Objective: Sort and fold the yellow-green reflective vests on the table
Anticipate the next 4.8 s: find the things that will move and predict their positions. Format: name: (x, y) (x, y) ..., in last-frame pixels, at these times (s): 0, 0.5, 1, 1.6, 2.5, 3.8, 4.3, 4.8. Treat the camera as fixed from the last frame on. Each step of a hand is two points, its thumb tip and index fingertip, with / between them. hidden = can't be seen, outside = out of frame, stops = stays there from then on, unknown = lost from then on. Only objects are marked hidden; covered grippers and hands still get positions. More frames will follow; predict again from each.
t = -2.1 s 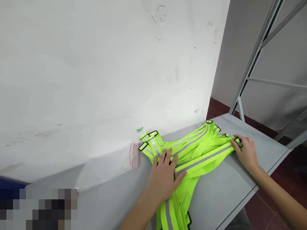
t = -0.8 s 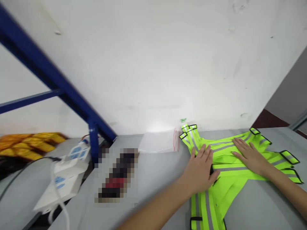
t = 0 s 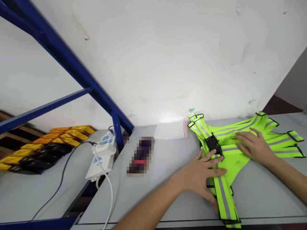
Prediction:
yellow-green reflective strap vest: (224, 148) (225, 150) (225, 144) (217, 145) (220, 146) (219, 142) (223, 146) (222, 142)
left hand: (217, 208)/(228, 172) (222, 195)/(237, 192) (213, 167)/(222, 169) unknown
right hand: (237, 144)/(233, 139) (232, 152)/(227, 145) (212, 176)/(206, 166) (208, 143)/(213, 140) (217, 155)/(210, 144) (200, 115)/(200, 112) (214, 137)/(211, 129) (219, 166)/(212, 162)

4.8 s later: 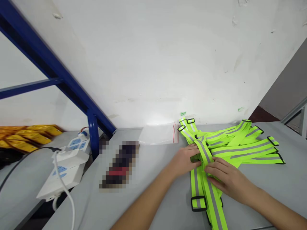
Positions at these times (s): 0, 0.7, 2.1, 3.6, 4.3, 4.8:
yellow-green reflective strap vest: (213, 150) (211, 148) (211, 149) (205, 151) (205, 156) (206, 156)
left hand: (200, 161)/(207, 154) (204, 152)/(206, 140) (192, 140)/(189, 144) (193, 148)/(188, 145) (195, 147)/(192, 144) (193, 147)/(193, 146)
right hand: (211, 177)/(203, 172) (223, 151)/(211, 149) (198, 172)/(197, 174) (208, 147)/(205, 145) (202, 156)/(201, 147) (202, 157)/(202, 150)

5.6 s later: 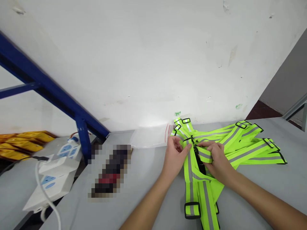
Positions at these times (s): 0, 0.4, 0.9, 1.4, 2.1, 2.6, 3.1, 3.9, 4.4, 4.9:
yellow-green reflective strap vest: (206, 155) (210, 155) (210, 152) (208, 152) (206, 156) (208, 147) (212, 152) (209, 159) (211, 162) (204, 155)
left hand: (189, 144)/(181, 142) (199, 148)/(201, 148) (205, 154)/(203, 147) (203, 155)/(198, 156) (182, 129)/(185, 131) (200, 111)/(209, 115) unknown
right hand: (205, 159)/(206, 156) (209, 159)/(218, 163) (208, 167)/(208, 147) (199, 162)/(203, 160) (200, 170)/(207, 171) (204, 153)/(204, 150) (206, 147)/(212, 138) (182, 144)/(184, 147) (186, 143)/(183, 138) (195, 175)/(179, 173)

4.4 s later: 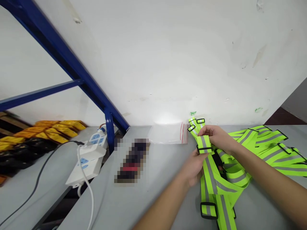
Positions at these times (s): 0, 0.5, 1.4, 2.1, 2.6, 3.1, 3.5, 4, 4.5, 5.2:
yellow-green reflective strap vest: (229, 163) (222, 155) (224, 149) (219, 150) (208, 147) (214, 143) (220, 148) (227, 149) (236, 159) (265, 163)
left hand: (213, 149)/(212, 148) (206, 151)/(204, 141) (206, 143)/(212, 146) (201, 140)/(195, 130) (188, 137)/(184, 131) (187, 136)/(183, 130) (192, 140)/(188, 136) (197, 147)/(191, 143) (221, 166)/(214, 146) (248, 161)/(250, 145)
right hand: (203, 141)/(200, 136) (213, 173)/(197, 169) (215, 171)/(213, 176) (211, 178)/(213, 147) (231, 158)/(217, 140) (267, 140)/(252, 130) (252, 148)/(244, 133) (202, 164)/(192, 157) (250, 166)/(247, 162) (271, 176)/(268, 156)

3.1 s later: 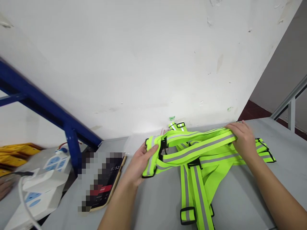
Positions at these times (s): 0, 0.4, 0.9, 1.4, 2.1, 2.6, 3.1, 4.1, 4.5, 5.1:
yellow-green reflective strap vest: (192, 147) (199, 151) (202, 152) (209, 161) (233, 160) (236, 167) (229, 160) (216, 148) (213, 174) (203, 172)
left hand: (162, 145)/(160, 139) (170, 148)/(167, 144) (174, 155)/(169, 151) (196, 171)/(190, 151) (219, 161)/(220, 146) (229, 176)/(235, 142) (230, 159)/(235, 143) (207, 136)/(238, 150) (213, 157)/(216, 163) (202, 159)/(201, 170)
right hand: (238, 137)/(225, 129) (228, 146)/(221, 132) (178, 173)/(168, 167) (220, 166)/(219, 162) (237, 172)/(235, 153) (231, 168)/(239, 166) (228, 160)/(226, 152) (239, 147)/(235, 152) (228, 183)/(232, 191) (210, 172)/(206, 163)

